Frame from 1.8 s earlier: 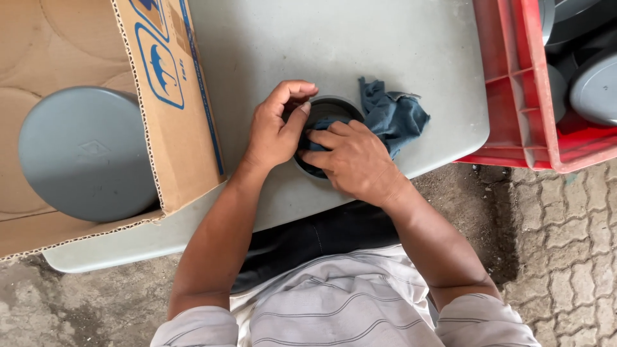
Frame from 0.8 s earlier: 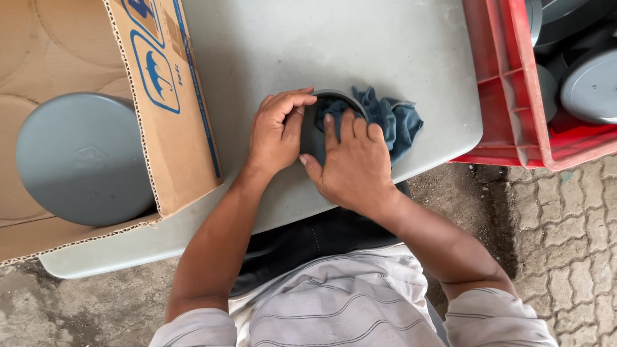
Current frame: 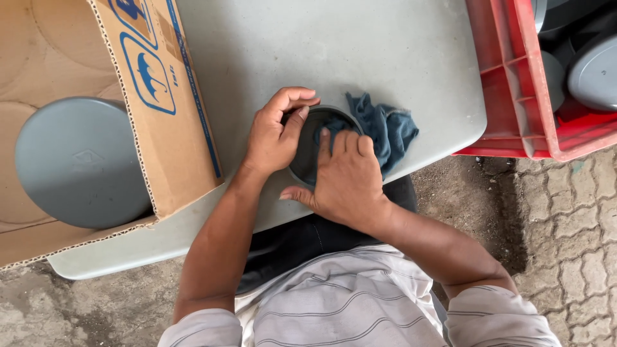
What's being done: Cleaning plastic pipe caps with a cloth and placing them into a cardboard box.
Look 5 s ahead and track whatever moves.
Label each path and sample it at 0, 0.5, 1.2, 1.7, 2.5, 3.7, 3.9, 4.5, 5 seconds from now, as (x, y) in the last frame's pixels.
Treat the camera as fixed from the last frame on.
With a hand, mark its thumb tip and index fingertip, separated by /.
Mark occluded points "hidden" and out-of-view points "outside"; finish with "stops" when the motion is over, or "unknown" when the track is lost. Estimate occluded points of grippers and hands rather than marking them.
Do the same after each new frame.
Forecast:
small gray plastic pipe cap: (325, 146) (323, 153) (326, 139) (329, 130) (325, 131) (323, 139) (322, 142) (323, 138) (317, 145)
dark blue cloth: (383, 131) (381, 143) (388, 129) (383, 128) (385, 128) (384, 138) (381, 137) (379, 147) (376, 146)
right hand: (281, 197)/(326, 135) (281, 222)/(297, 161) (285, 195)/(312, 124) (280, 194)/(326, 130) (278, 184)/(324, 119) (277, 184)/(317, 121) (284, 224)/(291, 154) (269, 177)/(322, 117) (280, 206)/(291, 158)

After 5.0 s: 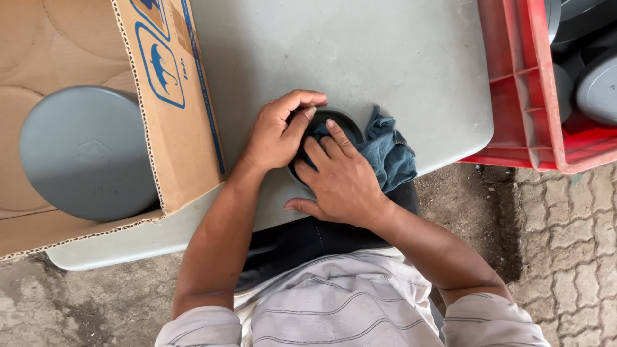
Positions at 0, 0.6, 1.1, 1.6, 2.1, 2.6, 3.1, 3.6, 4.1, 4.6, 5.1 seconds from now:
dark blue cloth: (385, 150) (392, 136) (395, 134) (392, 141) (395, 141) (391, 146) (392, 143) (390, 142) (396, 151) (399, 125) (386, 117)
left hand: (313, 110)/(327, 97) (310, 106)/(312, 87) (313, 105)/(325, 89) (311, 113)/(312, 91) (314, 106)/(323, 90) (321, 111)/(320, 82) (308, 101)/(312, 88) (312, 105)/(320, 88) (318, 113)/(320, 98) (311, 107)/(320, 94) (310, 108)/(318, 84)
right hand: (284, 206)/(297, 159) (286, 202)/(304, 140) (289, 193)/(310, 130) (286, 191)/(317, 127) (280, 188)/(323, 125) (286, 222)/(301, 148) (277, 189)/(327, 130) (281, 213)/(298, 151) (279, 181)/(322, 120) (281, 193)/(315, 124) (289, 210)/(297, 152)

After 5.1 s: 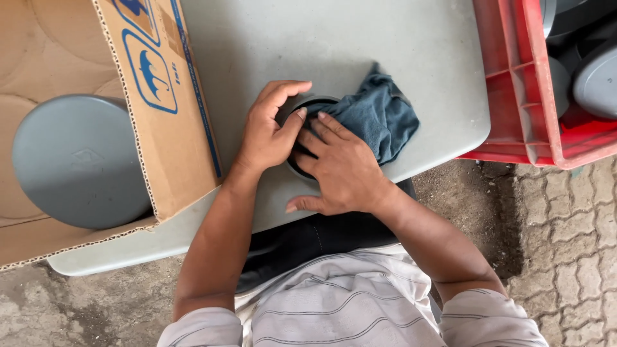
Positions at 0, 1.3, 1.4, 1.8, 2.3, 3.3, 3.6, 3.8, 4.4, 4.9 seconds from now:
small gray plastic pipe cap: (321, 138) (326, 142) (326, 145) (323, 139) (325, 132) (319, 108) (311, 112) (312, 112) (308, 104) (300, 95)
dark blue cloth: (379, 118) (386, 131) (386, 129) (383, 115) (382, 131) (380, 126) (380, 126) (380, 126) (384, 116) (357, 123)
left hand: (303, 109)/(310, 85) (309, 107)/(317, 94) (308, 120)/(307, 103) (302, 108)/(312, 90) (293, 105)/(305, 103) (254, 118)/(255, 78) (314, 125)/(294, 70) (319, 128)/(300, 80) (327, 146)/(313, 81) (319, 143)/(305, 83)
right hand: (285, 213)/(292, 154) (279, 190)/(316, 134) (279, 193)/(317, 132) (283, 207)/(298, 144) (308, 182)/(305, 158) (343, 179)/(368, 87) (328, 155)/(342, 117) (337, 160)/(347, 89) (365, 99)/(368, 70) (321, 136)/(321, 118)

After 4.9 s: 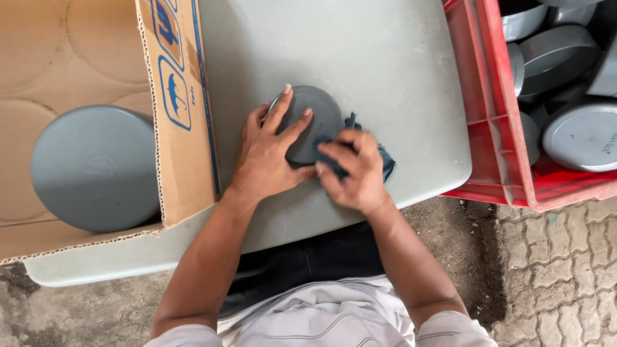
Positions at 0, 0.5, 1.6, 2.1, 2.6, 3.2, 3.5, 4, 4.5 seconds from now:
small gray plastic pipe cap: (304, 125) (303, 130) (307, 134) (310, 132) (307, 133) (309, 135) stops
dark blue cloth: (359, 152) (354, 163) (371, 131) (368, 149) (360, 159) (364, 161) (362, 165) (363, 158) (368, 152)
left hand: (317, 170)/(310, 115) (308, 173)/(313, 115) (312, 176)/(316, 125) (316, 178)/(318, 125) (317, 179)/(309, 122) (313, 182)/(321, 126) (315, 177)/(320, 123) (308, 179)/(317, 123) (315, 182)/(318, 130)
right hand: (321, 164)/(321, 147) (309, 171)/(308, 163) (339, 124)/(338, 114) (349, 121)/(345, 108) (334, 146)/(330, 136) (344, 144)/(343, 131) (340, 151)/(341, 140) (348, 130)/(347, 120) (350, 119)/(349, 109)

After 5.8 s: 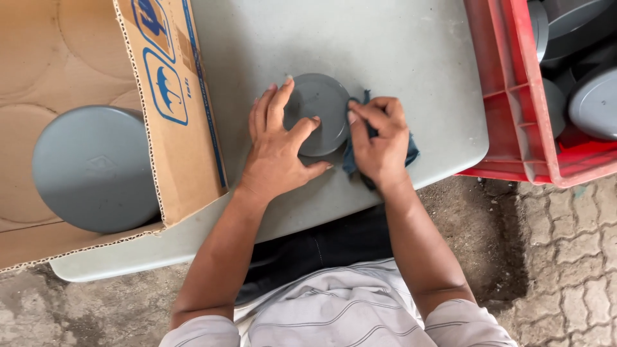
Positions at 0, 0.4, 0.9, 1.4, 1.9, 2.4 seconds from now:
small gray plastic pipe cap: (312, 115) (307, 116) (339, 128) (94, 140) outside outside
dark blue cloth: (378, 142) (370, 128) (390, 146) stops
left hand: (324, 162)/(315, 122) (328, 163)/(302, 96) (338, 198)/(319, 116) (213, 245)/outside (28, 284)/outside (1, 265)/outside
right hand: (354, 115)/(351, 103) (357, 112)/(362, 84) (344, 143)/(354, 86) (189, 241)/(120, 61) (24, 201)/outside outside

